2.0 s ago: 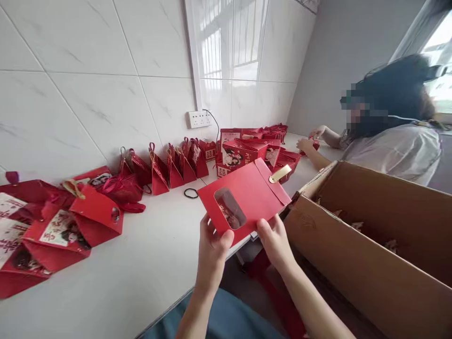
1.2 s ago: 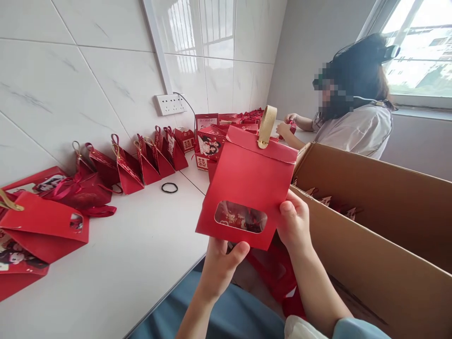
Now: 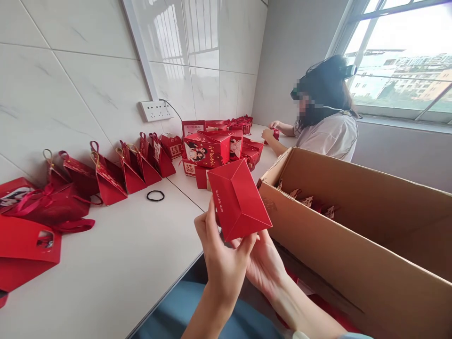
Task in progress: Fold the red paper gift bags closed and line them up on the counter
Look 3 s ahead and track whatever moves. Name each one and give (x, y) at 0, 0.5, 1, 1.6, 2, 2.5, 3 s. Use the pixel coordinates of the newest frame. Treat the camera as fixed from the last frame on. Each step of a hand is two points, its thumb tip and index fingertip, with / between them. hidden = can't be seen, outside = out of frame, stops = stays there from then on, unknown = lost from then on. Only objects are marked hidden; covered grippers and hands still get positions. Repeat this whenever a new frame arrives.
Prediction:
red gift bag with clear window and gold handle: (239, 200) (280, 191) (321, 191) (355, 181) (347, 184) (337, 196) (344, 217)
left hand: (248, 221)/(217, 194) (256, 225)/(224, 186) (304, 234)/(286, 198) (303, 209)/(301, 198) (307, 218)/(294, 204) stops
right hand: (252, 211)/(231, 214) (288, 210)/(283, 213) (368, 217)/(347, 202) (383, 178)/(375, 179) (375, 182)/(362, 182) (357, 193)/(348, 197) (363, 225)/(361, 219)

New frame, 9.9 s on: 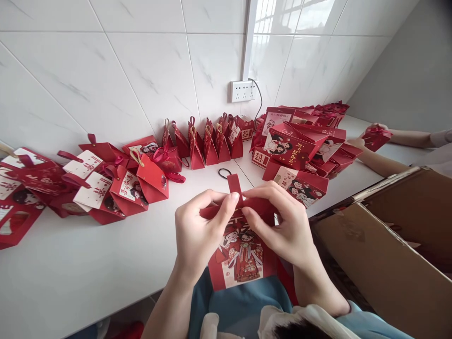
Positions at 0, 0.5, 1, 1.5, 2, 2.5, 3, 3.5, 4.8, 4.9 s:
red gift bag with wedding couple picture and red handle: (242, 249) (245, 253) (249, 256) (255, 249) (277, 225) (288, 240) (269, 244) (263, 233) (275, 239) (277, 241)
left hand: (233, 193)/(234, 207) (245, 208)/(241, 207) (243, 208)/(245, 206) (248, 202)/(251, 198) (282, 193)/(272, 186) (284, 196)/(280, 185) (263, 198)/(258, 189) (263, 196)/(257, 200) (274, 202)/(270, 204) (277, 204)/(272, 206)
right hand: (246, 207)/(243, 200) (250, 206)/(256, 217) (251, 206)/(259, 219) (258, 204)/(263, 210) (279, 197)/(282, 204) (291, 194)/(293, 204) (271, 198)/(275, 206) (271, 194)/(276, 203) (282, 199)/(287, 207) (284, 199)/(286, 206)

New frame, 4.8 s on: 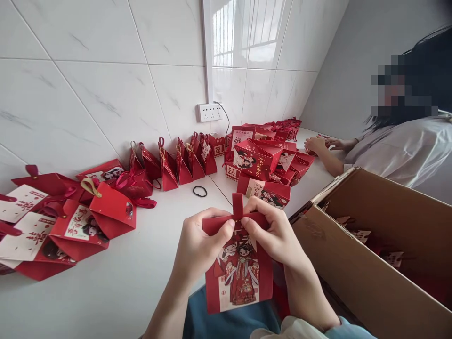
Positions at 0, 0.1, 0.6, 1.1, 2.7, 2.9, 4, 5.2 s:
red gift bag with wedding couple picture and red handle: (238, 263) (239, 265) (235, 262) (228, 240) (231, 258) (237, 252) (237, 259) (231, 265)
left hand: (235, 223)/(233, 225) (237, 224)/(234, 226) (234, 219)/(233, 221) (225, 209)/(226, 213) (232, 209)/(226, 215) (231, 207)/(229, 215) (235, 215)/(236, 219) (233, 227)/(238, 227)
right hand: (242, 218)/(247, 226) (243, 218)/(246, 225) (243, 221)/(248, 228) (227, 210)/(228, 202) (299, 195)/(313, 143) (239, 221)/(236, 200) (238, 213)/(241, 221) (231, 202)/(240, 211)

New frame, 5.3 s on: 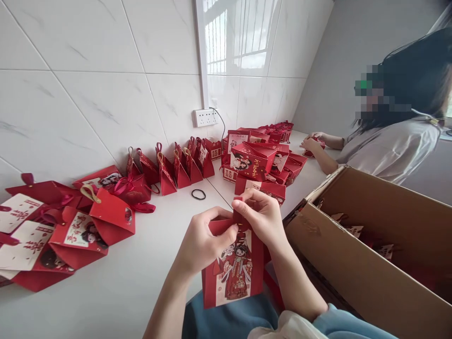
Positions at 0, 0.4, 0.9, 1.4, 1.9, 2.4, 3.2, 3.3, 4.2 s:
red gift bag with wedding couple picture and red handle: (234, 263) (237, 252) (248, 267) (235, 272) (242, 272) (235, 276) (241, 267) (242, 273) (265, 295)
left hand: (234, 226)/(237, 225) (229, 230)/(229, 240) unknown
right hand: (229, 201)/(237, 210) (223, 218)/(233, 225) (234, 245)/(240, 249) (231, 213)/(240, 223) (232, 206)/(240, 216) (232, 226)/(237, 232) (235, 224)/(236, 226) (238, 225)/(240, 231) (258, 242)/(259, 248)

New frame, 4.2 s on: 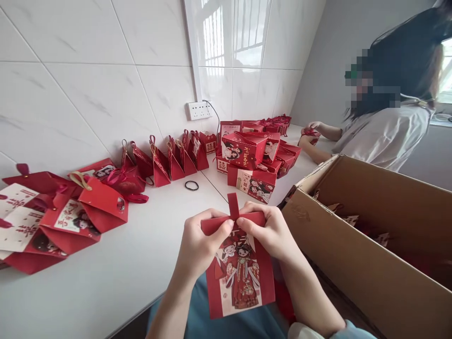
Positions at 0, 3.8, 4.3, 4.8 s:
red gift bag with wedding couple picture and red handle: (239, 267) (276, 250) (268, 255) (258, 237)
left hand: (233, 219)/(229, 229) (280, 256)/(250, 221) (291, 274)/(250, 236) (272, 256)/(239, 225)

